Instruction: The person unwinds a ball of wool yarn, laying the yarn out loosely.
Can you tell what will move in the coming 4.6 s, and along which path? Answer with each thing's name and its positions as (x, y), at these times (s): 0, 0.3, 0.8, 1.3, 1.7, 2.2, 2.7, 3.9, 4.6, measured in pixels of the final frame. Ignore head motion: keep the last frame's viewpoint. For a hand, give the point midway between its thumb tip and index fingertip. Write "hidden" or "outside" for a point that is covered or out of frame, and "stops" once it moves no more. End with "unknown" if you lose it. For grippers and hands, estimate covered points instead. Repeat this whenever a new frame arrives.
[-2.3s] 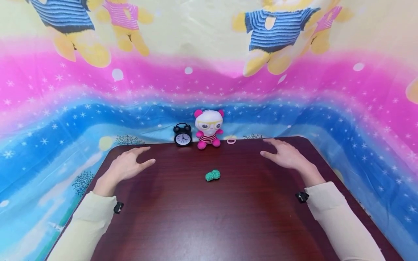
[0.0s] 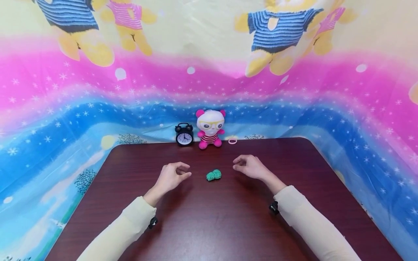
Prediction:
left hand: (192, 171) (196, 174) (202, 176) (206, 177) (208, 177) (209, 180) (209, 179) (210, 175) (211, 174)
right hand: (236, 165) (231, 168) (226, 171) (223, 173) (223, 173) (221, 174) (221, 174) (219, 172) (214, 172)

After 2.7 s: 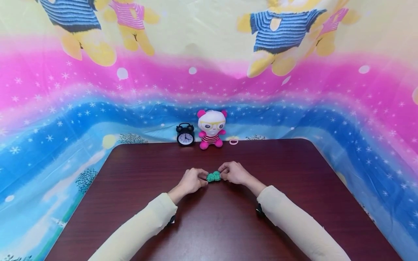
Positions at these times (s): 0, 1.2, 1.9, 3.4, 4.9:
green ball of yarn: (214, 176) (213, 175) (211, 174) (209, 167) (207, 170)
left hand: (210, 179) (211, 175) (212, 174) (209, 168) (208, 170)
right hand: (222, 174) (220, 173) (215, 172) (223, 171) (232, 165)

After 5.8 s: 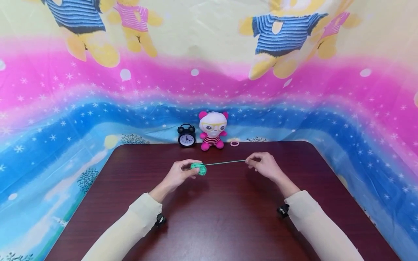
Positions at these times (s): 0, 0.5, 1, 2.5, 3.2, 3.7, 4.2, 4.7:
green ball of yarn: (199, 169) (201, 175) (197, 176) (192, 172) (189, 170) (184, 161) (188, 161) (194, 162)
left hand: (202, 166) (203, 173) (204, 172) (198, 170) (194, 165) (187, 157) (190, 158) (194, 160)
right hand: (248, 162) (253, 158) (258, 155) (283, 153) (291, 153) (295, 156) (290, 166) (290, 172)

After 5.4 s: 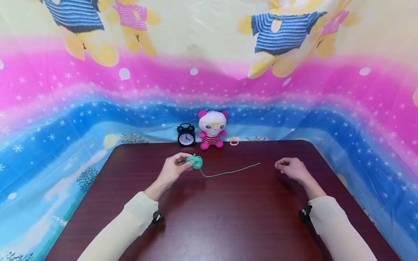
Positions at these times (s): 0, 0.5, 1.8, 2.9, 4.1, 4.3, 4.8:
green ball of yarn: (195, 162) (196, 164) (198, 164) (203, 167) (205, 171) (205, 172) (202, 174)
left hand: (195, 160) (198, 162) (200, 165) (203, 166) (205, 170) stops
right hand: (278, 165) (261, 165) (255, 167) (229, 171) (213, 173) (214, 173) (220, 165)

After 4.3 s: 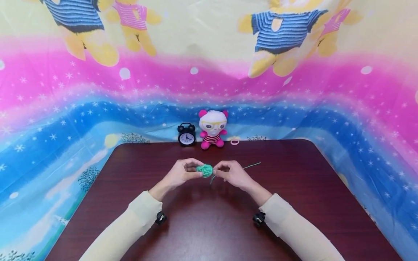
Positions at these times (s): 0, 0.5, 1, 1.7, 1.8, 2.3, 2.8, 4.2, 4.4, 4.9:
green ball of yarn: (205, 171) (202, 174) (200, 174) (199, 176) (198, 177) (197, 176) (197, 175) (192, 170) (191, 168) (191, 163)
left hand: (206, 171) (206, 170) (206, 175) (205, 179) (204, 180) (205, 178) (203, 175) (198, 167) (197, 164) (194, 161)
right hand: (214, 172) (220, 165) (227, 157) (235, 150) (238, 149) (255, 141) (266, 139) (286, 138) (290, 139) (294, 143)

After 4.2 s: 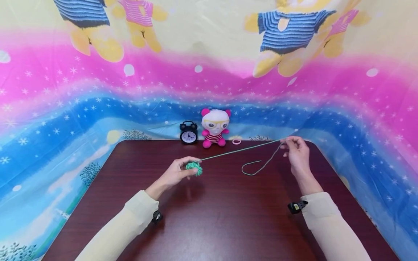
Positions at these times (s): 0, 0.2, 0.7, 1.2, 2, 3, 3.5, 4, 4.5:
green ball of yarn: (194, 169) (193, 167) (193, 161) (192, 158) (195, 159) (197, 160) (198, 161) (199, 162) (201, 163)
left hand: (201, 166) (200, 162) (196, 160) (195, 158) (197, 161) (201, 162) (201, 163) (203, 164) (204, 164)
right hand: (289, 139) (293, 140) (297, 144) (296, 150) (283, 165) (251, 164) (237, 166) (225, 167) (217, 167)

